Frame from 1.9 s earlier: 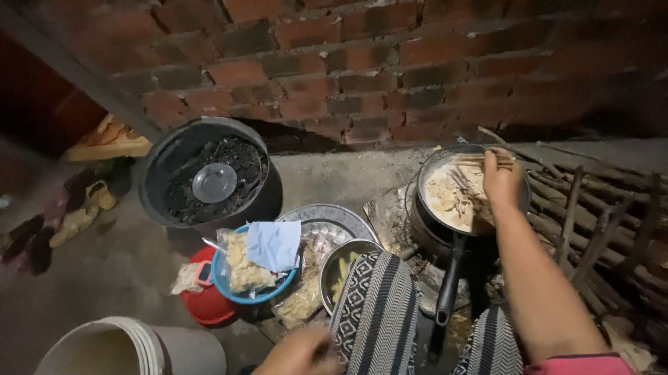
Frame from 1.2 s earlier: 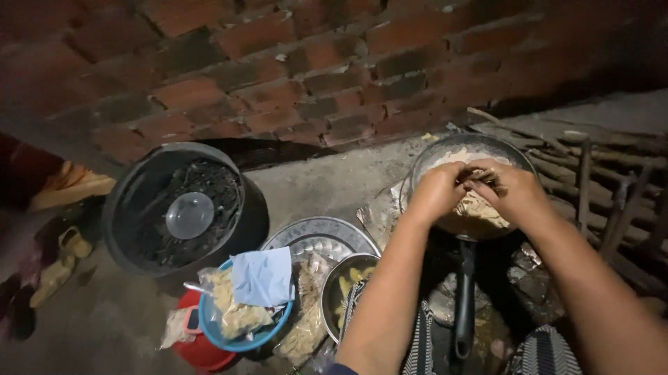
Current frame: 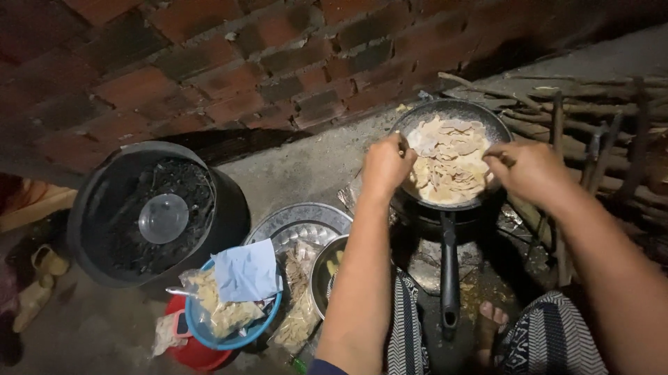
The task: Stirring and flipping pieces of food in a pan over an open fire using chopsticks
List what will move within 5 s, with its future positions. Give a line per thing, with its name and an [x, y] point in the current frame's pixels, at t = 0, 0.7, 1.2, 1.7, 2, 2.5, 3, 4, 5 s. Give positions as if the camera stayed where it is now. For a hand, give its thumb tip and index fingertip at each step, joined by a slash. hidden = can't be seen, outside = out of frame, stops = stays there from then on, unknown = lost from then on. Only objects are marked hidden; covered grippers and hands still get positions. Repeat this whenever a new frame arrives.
pair of wooden chopsticks: [498, 161] [498, 141] [501, 131] [498, 128] [496, 129] [499, 129] [460, 139] [495, 130] [478, 133]
pale sugar-coated food slices: [450, 160] [449, 159] [448, 160] [449, 158] [448, 158] [451, 164] [440, 170] [451, 163] [446, 162]
left hand: [410, 154]/[408, 155] [406, 140]/[409, 142] [403, 134]/[411, 144] [404, 136]/[412, 139] [414, 135]/[413, 138] [415, 138]/[414, 138] [409, 140]/[408, 140] [423, 138]/[425, 145] [411, 143]/[411, 150]
right hand: [486, 164]/[486, 157] [497, 143]/[494, 131] [505, 128]/[500, 119] [507, 114]/[502, 115] [487, 119]/[479, 119] [496, 120]/[494, 117] [457, 133]/[454, 129] [506, 116]/[498, 118] [478, 123]/[475, 122]

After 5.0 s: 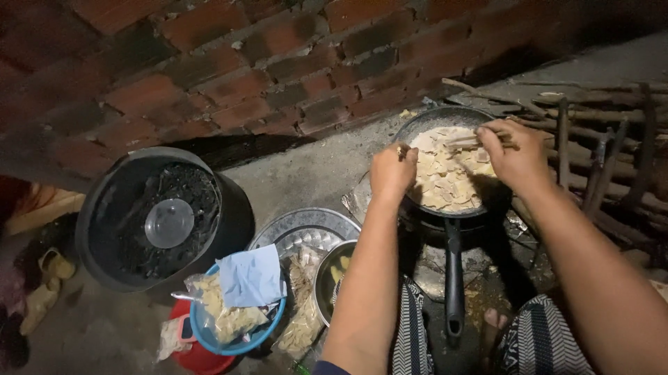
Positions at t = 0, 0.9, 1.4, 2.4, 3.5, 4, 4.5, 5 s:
pair of wooden chopsticks: [480, 142] [488, 140] [487, 150] [499, 143] [523, 134] [488, 163] [486, 164] [505, 154]
pair of wooden chopsticks: [403, 153] [409, 157] [407, 150] [414, 154] [417, 156] [409, 152] [416, 152] [415, 153]
left hand: [414, 150]/[414, 157] [415, 152]/[420, 154] [414, 149]/[418, 167] [423, 145]/[425, 154] [432, 146]/[431, 156] [413, 156]/[415, 173] [429, 144]/[429, 158] [427, 152]/[422, 169]
right hand: [481, 132]/[478, 130] [495, 130]/[489, 136] [496, 129]/[494, 136] [509, 130]/[505, 127] [518, 124]/[515, 126] [488, 143]/[485, 146] [490, 143]/[482, 152] [502, 139]/[505, 142]

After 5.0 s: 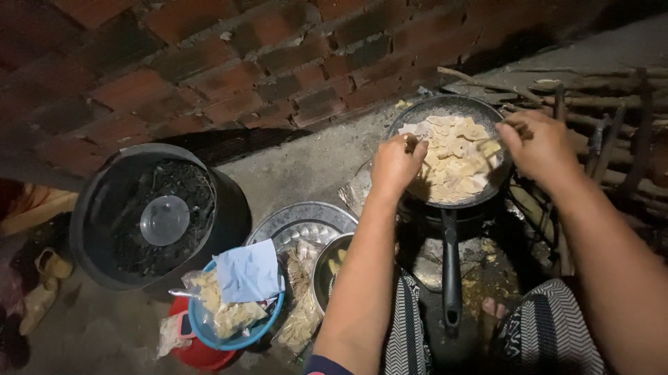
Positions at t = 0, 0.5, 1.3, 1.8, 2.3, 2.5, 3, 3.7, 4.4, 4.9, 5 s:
pair of wooden chopsticks: [502, 144] [459, 155] [477, 138] [483, 163] [487, 147] [491, 143] [471, 131] [456, 136] [466, 137] [460, 136] [455, 143]
pair of wooden chopsticks: [411, 145] [395, 138] [404, 143] [414, 150] [413, 148] [419, 148] [409, 141] [391, 141] [405, 147] [404, 143] [400, 141]
pale sugar-coated food slices: [453, 157] [437, 157] [444, 157] [448, 156] [451, 157] [455, 156] [448, 164] [437, 163] stops
left hand: [423, 143]/[419, 161] [407, 138]/[401, 144] [414, 135]/[414, 145] [422, 155]/[420, 168] [426, 147]/[427, 154] [430, 148]/[430, 156] [416, 133]/[417, 134] [398, 132]/[401, 135] [410, 139]/[408, 146] [406, 132]/[407, 134] [403, 132]/[404, 134]
right hand: [499, 128]/[503, 132] [456, 143]/[451, 145] [480, 136]/[476, 131] [480, 144]/[477, 147] [492, 131]/[491, 130] [497, 126]/[492, 128] [471, 125]/[468, 124] [452, 136]/[450, 135] [463, 119]/[462, 129] [458, 126]/[460, 126] [450, 136]/[450, 136]

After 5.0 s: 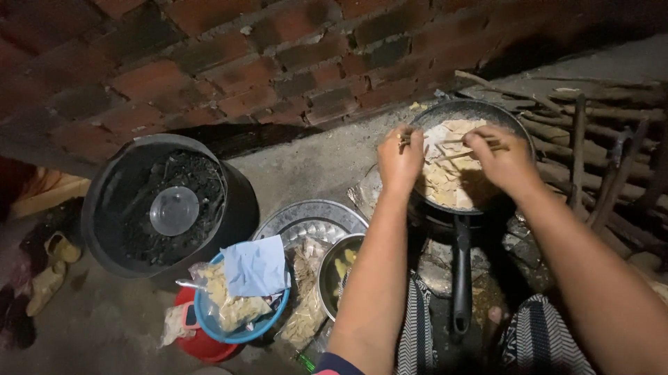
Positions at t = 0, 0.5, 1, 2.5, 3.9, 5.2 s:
pair of wooden chopsticks: [472, 148] [503, 126] [487, 126] [502, 158] [518, 136] [483, 135]
pair of wooden chopsticks: [415, 144] [405, 140] [408, 138] [431, 158] [405, 149] [407, 142]
pale sugar-coated food slices: [452, 167] [459, 166] [455, 166] [467, 166] [460, 164] [453, 167]
left hand: [420, 134]/[419, 136] [414, 130]/[416, 133] [419, 137]/[418, 140] [434, 152]/[430, 171] [411, 139]/[414, 146] [417, 138]/[423, 145]
right hand: [467, 141]/[466, 141] [528, 108]/[507, 121] [501, 108]/[489, 117] [505, 146]/[500, 152] [528, 122]/[522, 123] [491, 127]/[483, 130]

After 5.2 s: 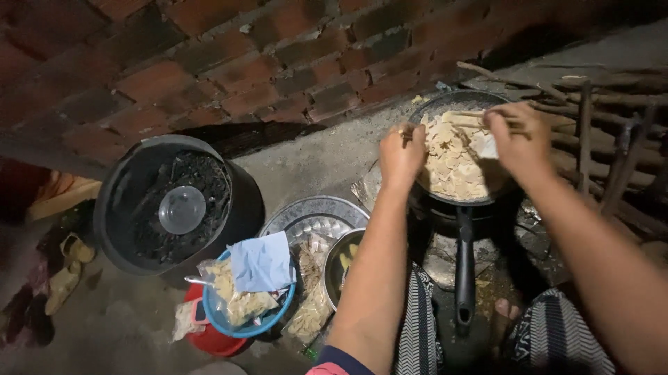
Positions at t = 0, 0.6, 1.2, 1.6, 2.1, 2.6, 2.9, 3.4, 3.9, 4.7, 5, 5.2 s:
pair of wooden chopsticks: [485, 124] [499, 132] [509, 124] [505, 137] [516, 126] [519, 120] [533, 139] [493, 152] [506, 159] [483, 146] [503, 138] [496, 142]
pair of wooden chopsticks: [408, 133] [427, 144] [423, 138] [451, 154] [450, 151] [419, 150] [421, 161] [430, 177] [426, 171] [443, 157] [437, 153] [435, 155]
pale sugar-coated food slices: [455, 157] [466, 159] [470, 158] [476, 158] [476, 157] [467, 156] stops
left hand: [418, 130]/[424, 137] [433, 135]/[433, 148] [435, 133]/[435, 142] [452, 147]/[449, 159] [459, 144]/[450, 162] [434, 151]/[427, 171] [433, 161]/[423, 176] [445, 173]/[439, 174] [433, 170]/[433, 191] [445, 149]/[438, 156] [430, 138]/[431, 144] [431, 139]/[431, 144]
right hand: [493, 116]/[485, 120] [509, 116]/[506, 127] [521, 109]/[515, 115] [509, 118]/[500, 125] [535, 106]/[526, 111] [525, 120]/[522, 121] [527, 141]/[527, 138] [495, 140]/[490, 141] [502, 153]/[507, 157] [493, 139]/[484, 143] [508, 126]/[501, 130] [501, 130]/[491, 134]

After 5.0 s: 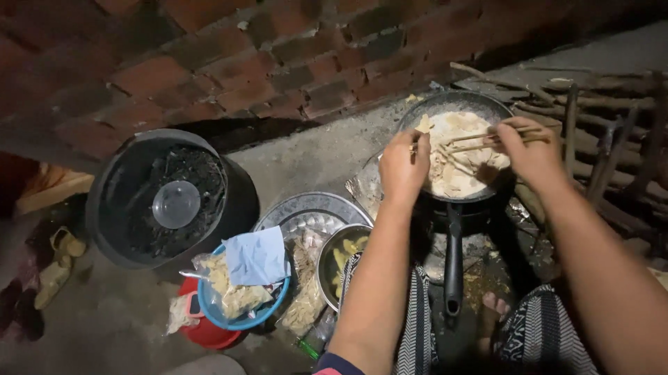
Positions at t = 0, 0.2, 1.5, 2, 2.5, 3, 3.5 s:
pair of wooden chopsticks: [493, 140] [486, 144] [521, 125] [504, 138] [488, 159] [489, 165] [476, 150]
pair of wooden chopsticks: [430, 153] [428, 155] [422, 155] [428, 159] [414, 153] stops
left hand: [424, 138]/[425, 144] [424, 140]/[424, 144] [437, 142]/[434, 145] [444, 153]/[437, 156] [418, 147]/[417, 164] [417, 147]/[410, 153] [422, 140]/[421, 147]
right hand: [498, 129]/[491, 132] [491, 132]/[482, 136] [519, 124]/[520, 120] [516, 123]/[509, 120] [467, 156]/[468, 160] [486, 149]/[487, 155] [483, 132]/[475, 136]

